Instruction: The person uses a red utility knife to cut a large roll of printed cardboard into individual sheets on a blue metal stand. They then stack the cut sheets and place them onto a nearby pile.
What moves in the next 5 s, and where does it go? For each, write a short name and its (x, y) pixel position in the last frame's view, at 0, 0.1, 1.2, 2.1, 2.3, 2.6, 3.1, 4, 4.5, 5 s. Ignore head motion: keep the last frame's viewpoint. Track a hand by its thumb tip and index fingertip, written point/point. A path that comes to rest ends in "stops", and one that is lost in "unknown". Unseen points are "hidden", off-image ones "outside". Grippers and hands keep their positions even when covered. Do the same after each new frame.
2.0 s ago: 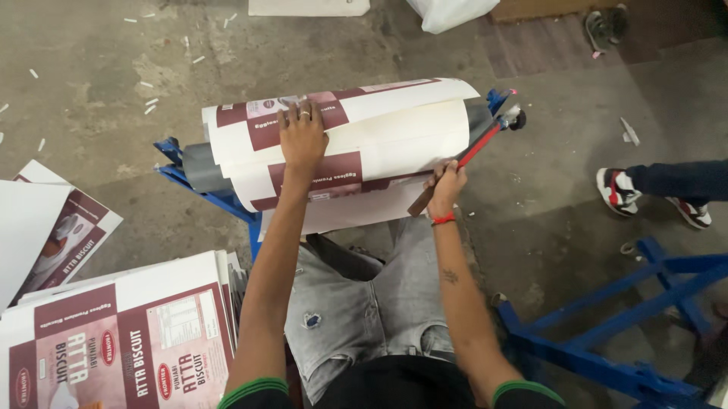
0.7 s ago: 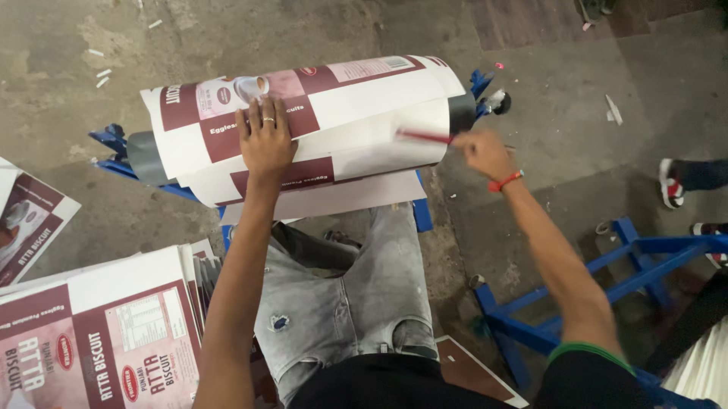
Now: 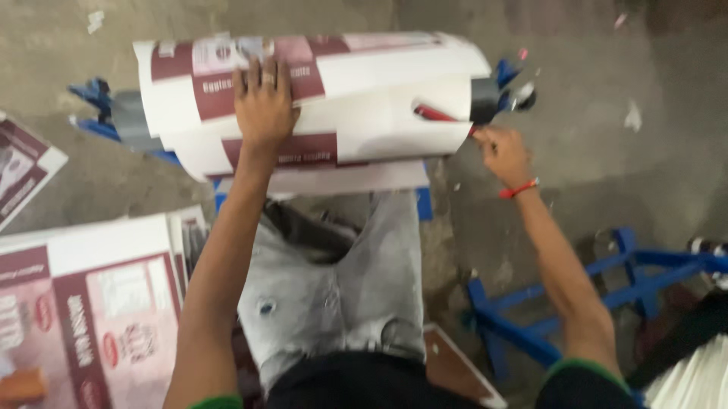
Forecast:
red utility knife: (457, 123) (465, 200) (417, 195) (446, 142) (450, 139) (453, 134) (392, 150) (349, 174) (417, 144) (438, 142)
bundle of printed biscuit carton sheets: (309, 66) (311, 72) (308, 68) (305, 54) (303, 52) (304, 71) (309, 50) (314, 70) (307, 64) (309, 71)
left hand: (295, 100)/(281, 61) (291, 104)/(280, 62) (292, 90)/(284, 65) (286, 73)/(278, 53) (285, 74)/(274, 46) (287, 88)/(282, 61) (273, 66)/(269, 47) (293, 109)/(289, 75) (288, 72)/(280, 62) (297, 102)/(277, 61)
right hand: (482, 147)/(479, 147) (471, 191)/(467, 193) (402, 226)/(413, 226) (446, 130)/(438, 132) (450, 123)/(442, 127) (450, 119)/(439, 121) (390, 136)/(390, 148) (353, 146)/(347, 156) (412, 131)/(409, 140) (428, 132)/(420, 138)

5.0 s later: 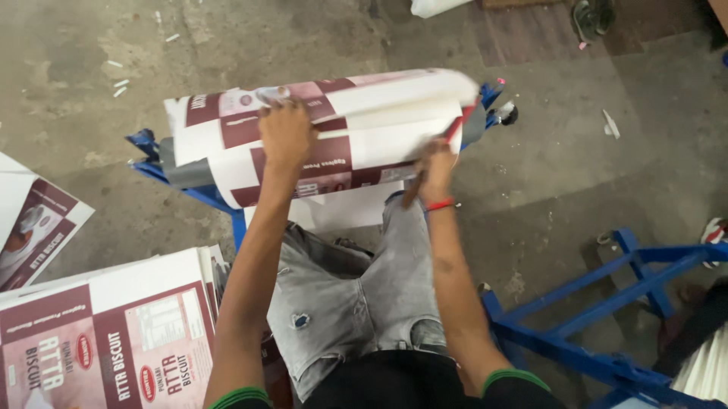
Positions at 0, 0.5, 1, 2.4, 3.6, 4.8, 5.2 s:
red utility knife: (438, 153) (412, 213) (411, 352) (411, 352) (411, 352) (436, 334) (554, 234)
bundle of printed biscuit carton sheets: (318, 105) (321, 123) (328, 176) (325, 257) (305, 294) (466, 259) (466, 259)
roll of printed cardboard: (336, 157) (346, 170) (366, 205) hidden hidden hidden hidden
left hand: (311, 132)/(291, 100) (305, 150)/(305, 154) (330, 202)/(324, 199) (130, 353)/(150, 305) (179, 286)/(181, 284) (376, 343)/(369, 315) (325, 340)/(325, 333)
right hand: (429, 144)/(422, 150) (405, 173)/(401, 179) (440, 312)/(435, 307) (346, 314)/(339, 304) (668, 233)/(672, 225) (459, 359)/(455, 342) (546, 262)/(555, 255)

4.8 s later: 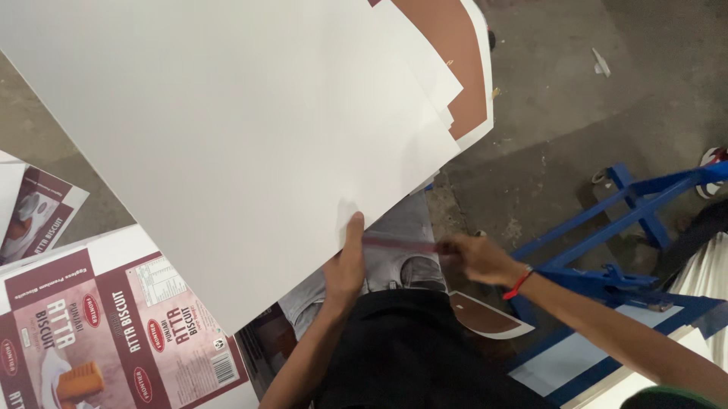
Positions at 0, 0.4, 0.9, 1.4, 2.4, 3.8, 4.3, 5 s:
red utility knife: (423, 247) (527, 130) (451, 201) (370, 277) (399, 253) (399, 253) (399, 253) (538, 216)
bundle of printed biscuit carton sheets: (438, 108) (438, 108) (438, 108) (438, 108) (293, 150) (297, 160) (299, 130) (276, 139)
brown sheet with white back: (455, 57) (455, 57) (455, 57) (455, 57) (455, 57) (545, 34) (440, 55) (414, 71)
left hand: (358, 217)/(352, 199) (313, 230)/(313, 228) (277, 262)/(277, 240) (258, 207)/(255, 199) (226, 196)/(220, 178) (303, 177)/(310, 146) (400, 107)/(375, 87) (396, 147)/(387, 143)
right hand: (445, 262)/(441, 248) (521, 161)/(529, 154) (425, 27)/(433, 20) (409, 261)/(395, 245) (342, 274)/(315, 268) (611, 82)/(629, 61) (435, 276)/(425, 271) (545, 236)/(548, 225)

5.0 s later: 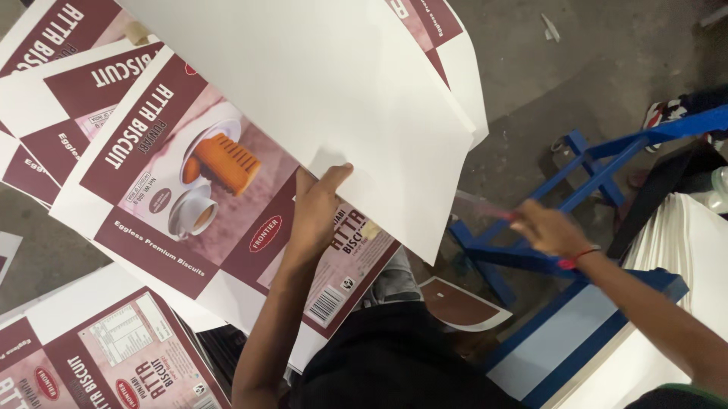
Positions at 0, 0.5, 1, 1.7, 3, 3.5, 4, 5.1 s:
red utility knife: (503, 214) (572, 96) (479, 240) hidden (323, 302) stops
bundle of printed biscuit carton sheets: (222, 182) (222, 182) (222, 182) (222, 182) (222, 182) (222, 182) (239, 196) (234, 162)
brown sheet with white back: (341, 97) (318, 92) (330, 82) (382, 107) (460, 125) (553, 124) (438, 212) (438, 212)
left hand: (343, 169)/(335, 162) (330, 175)/(337, 177) (319, 182)/(321, 153) (277, 205)/(288, 199) (272, 184)/(250, 76) (131, 288)/(85, 281) (146, 263)/(129, 272) (62, 195)/(84, 194)
right hand: (513, 228)/(516, 216) (536, 135)/(549, 129) (494, 242)/(496, 231) (428, 12)/outside (460, 116)/(472, 84) (577, 189)/(603, 192) (448, 256)/(449, 248) (424, 9)/(418, 17)

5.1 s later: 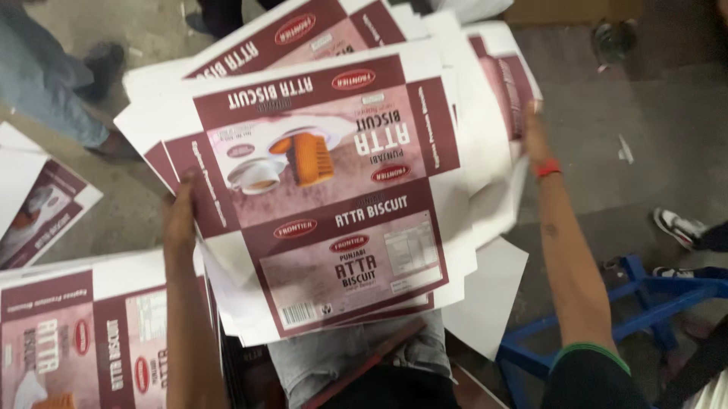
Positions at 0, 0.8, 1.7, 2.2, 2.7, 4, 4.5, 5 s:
bundle of printed biscuit carton sheets: (330, 193) (365, 179) (376, 198) (335, 183) (317, 156) (386, 187) (361, 158) (414, 172)
left hand: (190, 184)/(202, 186) (237, 173)/(228, 168) (98, 132)/(113, 126) unknown
right hand: (538, 108)/(526, 111) (475, 151)/(482, 138) (641, 117)/(647, 68) (500, 48)/(510, 12) (478, 98)/(472, 84) (420, 263)/(347, 244) (390, 74)/(387, 53) (494, 212)/(500, 192)

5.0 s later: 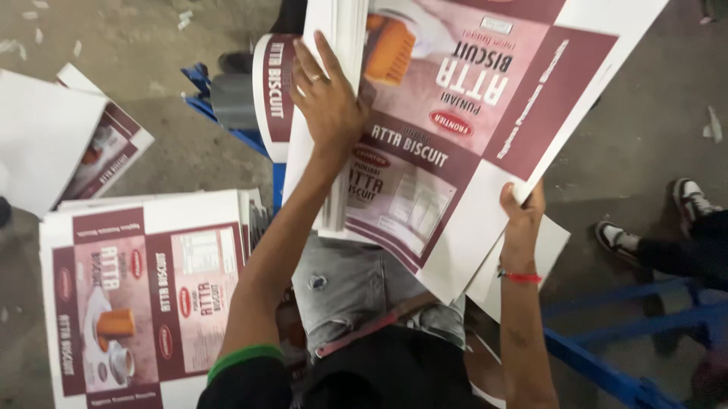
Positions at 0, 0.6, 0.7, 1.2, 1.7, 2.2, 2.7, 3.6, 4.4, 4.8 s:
bundle of printed biscuit carton sheets: (427, 131) (404, 153) (390, 169) (362, 161) (327, 144) (371, 128) (354, 133) (373, 132) (365, 130) (335, 127)
left hand: (376, 92)/(325, 44) (227, 170)/(224, 148) (233, 168)/(224, 144) (174, 136)/(128, 118) (186, 140)/(176, 129) (244, 100)/(212, 76) (244, 176)/(244, 181) (275, 166)/(261, 155) (286, 183)/(265, 166) (264, 221)/(244, 213)
right hand: (507, 178)/(518, 156) (593, 173)/(608, 146) (573, 158)/(599, 124) (594, 122)/(627, 106) (461, 155)/(463, 141) (495, 138)/(497, 128) (506, 162)/(490, 162) (482, 147)/(499, 136) (470, 189)/(481, 176) (466, 186)/(478, 172)

